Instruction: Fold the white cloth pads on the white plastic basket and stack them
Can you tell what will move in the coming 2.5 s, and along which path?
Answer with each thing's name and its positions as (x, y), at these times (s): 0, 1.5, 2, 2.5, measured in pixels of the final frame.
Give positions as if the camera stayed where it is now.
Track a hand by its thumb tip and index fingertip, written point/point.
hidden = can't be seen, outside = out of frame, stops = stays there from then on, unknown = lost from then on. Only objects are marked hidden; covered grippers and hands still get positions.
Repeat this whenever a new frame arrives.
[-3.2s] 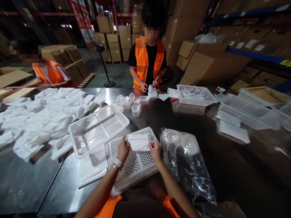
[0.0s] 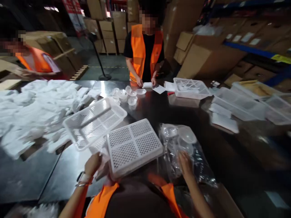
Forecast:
translucent round pad: (185, 148) (147, 144) stops
right hand: (180, 158)/(175, 155) (150, 153)/(144, 147) (150, 152)/(143, 146) (147, 151)/(143, 146)

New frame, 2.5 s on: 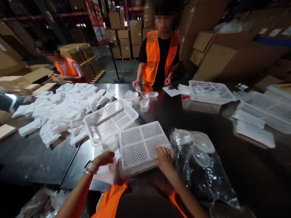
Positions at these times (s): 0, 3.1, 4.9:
white cloth pouch: (107, 168) (139, 139) (142, 148)
left hand: (110, 159)/(111, 161) (132, 154)/(131, 156) (128, 154)/(140, 153)
right hand: (156, 155)/(152, 149) (137, 149)/(136, 148) unknown

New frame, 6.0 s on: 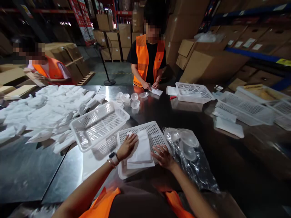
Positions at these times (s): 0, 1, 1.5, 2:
white cloth pouch: (140, 149) (140, 135) (137, 143) (138, 143)
left hand: (133, 145)/(139, 140) (131, 135)/(135, 137) (133, 153)/(136, 152) (127, 141)/(128, 146)
right hand: (157, 157)/(150, 156) (150, 131)/(144, 134) (148, 148)/(145, 152) (146, 139)/(146, 144)

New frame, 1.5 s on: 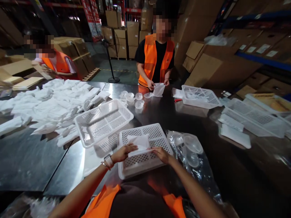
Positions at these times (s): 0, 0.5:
left hand: (135, 155)/(138, 153) (130, 141)/(130, 147)
right hand: (151, 150)/(147, 154) (148, 141)/(148, 146)

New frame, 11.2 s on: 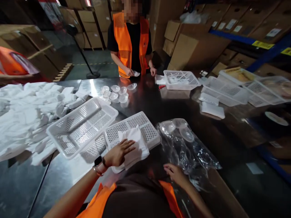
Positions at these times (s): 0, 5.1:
clear plastic bag of pads: (186, 147) (173, 151)
left hand: (124, 155)/(137, 147) (124, 154)/(132, 150)
right hand: (161, 160)/(158, 159) (175, 160)/(175, 157)

